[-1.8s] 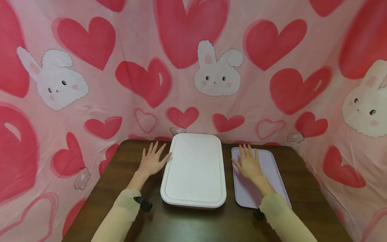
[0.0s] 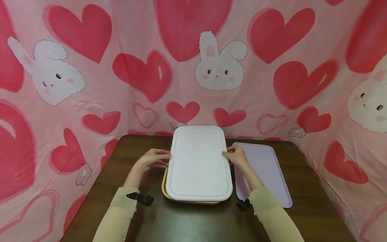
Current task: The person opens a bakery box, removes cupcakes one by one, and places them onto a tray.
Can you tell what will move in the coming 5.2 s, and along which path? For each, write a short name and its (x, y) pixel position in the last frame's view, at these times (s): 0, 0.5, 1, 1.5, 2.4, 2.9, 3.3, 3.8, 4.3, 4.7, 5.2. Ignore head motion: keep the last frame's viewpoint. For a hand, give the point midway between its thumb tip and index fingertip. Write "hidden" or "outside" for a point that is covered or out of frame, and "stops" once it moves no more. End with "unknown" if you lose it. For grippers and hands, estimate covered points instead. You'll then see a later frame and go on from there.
white box lid: (199, 161) (193, 157) (184, 157) (168, 158) (148, 157) (138, 156) (136, 163) (138, 167) stops
left hand: (170, 156) (164, 154) (154, 152) (140, 154) (124, 156) (119, 158) (121, 166) (124, 169) unknown
right hand: (225, 154) (222, 149) (214, 148) (196, 149) (169, 149) (153, 156) (150, 162) (152, 166) (154, 166) (155, 163) (155, 159)

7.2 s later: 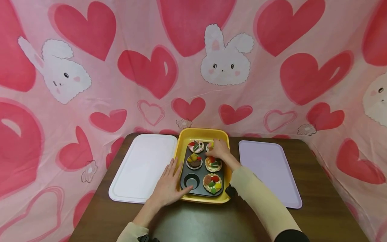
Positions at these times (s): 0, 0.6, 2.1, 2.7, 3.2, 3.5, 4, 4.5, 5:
cupcake with yellow and lime-green topping: (213, 147) (213, 147) (212, 145) (213, 144) (214, 144) (216, 144) (222, 144) (229, 146) (243, 149)
right hand: (210, 149) (211, 151) (209, 146) (211, 145) (212, 145) (213, 145) (222, 144) (231, 146) (245, 149)

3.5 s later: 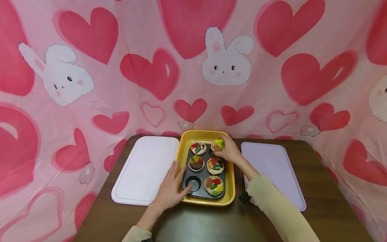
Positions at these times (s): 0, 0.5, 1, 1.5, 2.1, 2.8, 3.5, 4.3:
cupcake with yellow and lime-green topping: (218, 145) (225, 145) (231, 146) (245, 149) (263, 151) (272, 151) (272, 150) (276, 153)
right hand: (215, 145) (225, 144) (233, 146) (247, 150) (265, 152) (275, 152) (275, 151) (280, 155)

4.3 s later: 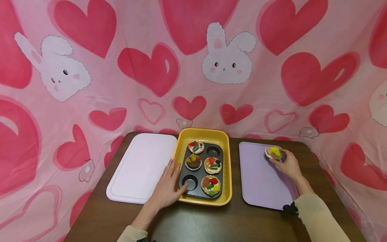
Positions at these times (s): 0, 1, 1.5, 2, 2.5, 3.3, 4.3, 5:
right hand: (278, 156) (272, 160) (254, 162) (242, 164) (232, 162) (216, 164) (209, 164) (210, 167)

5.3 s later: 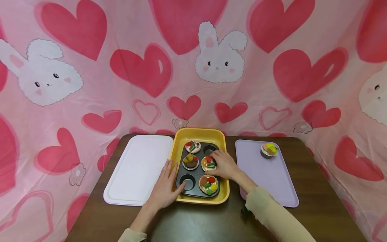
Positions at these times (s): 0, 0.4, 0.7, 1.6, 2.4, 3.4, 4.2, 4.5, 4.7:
cupcake with red, orange and dark green topping: (210, 164) (210, 164) (210, 164) (210, 164) (211, 160) (213, 156) (218, 152) (222, 152) (227, 151)
right hand: (207, 167) (207, 167) (208, 168) (208, 168) (209, 164) (211, 157) (220, 152) (224, 152) (228, 152)

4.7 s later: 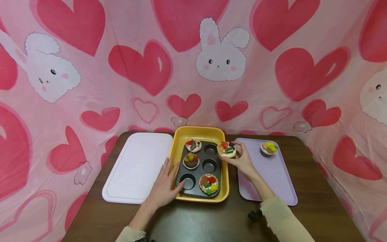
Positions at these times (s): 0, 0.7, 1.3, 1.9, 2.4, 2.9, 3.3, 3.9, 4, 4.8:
cupcake with red, orange and dark green topping: (227, 151) (239, 149) (245, 147) stops
right hand: (228, 151) (241, 151) (247, 148) (247, 148) (246, 146) (246, 145) (247, 145) (244, 145) (243, 146) (227, 161)

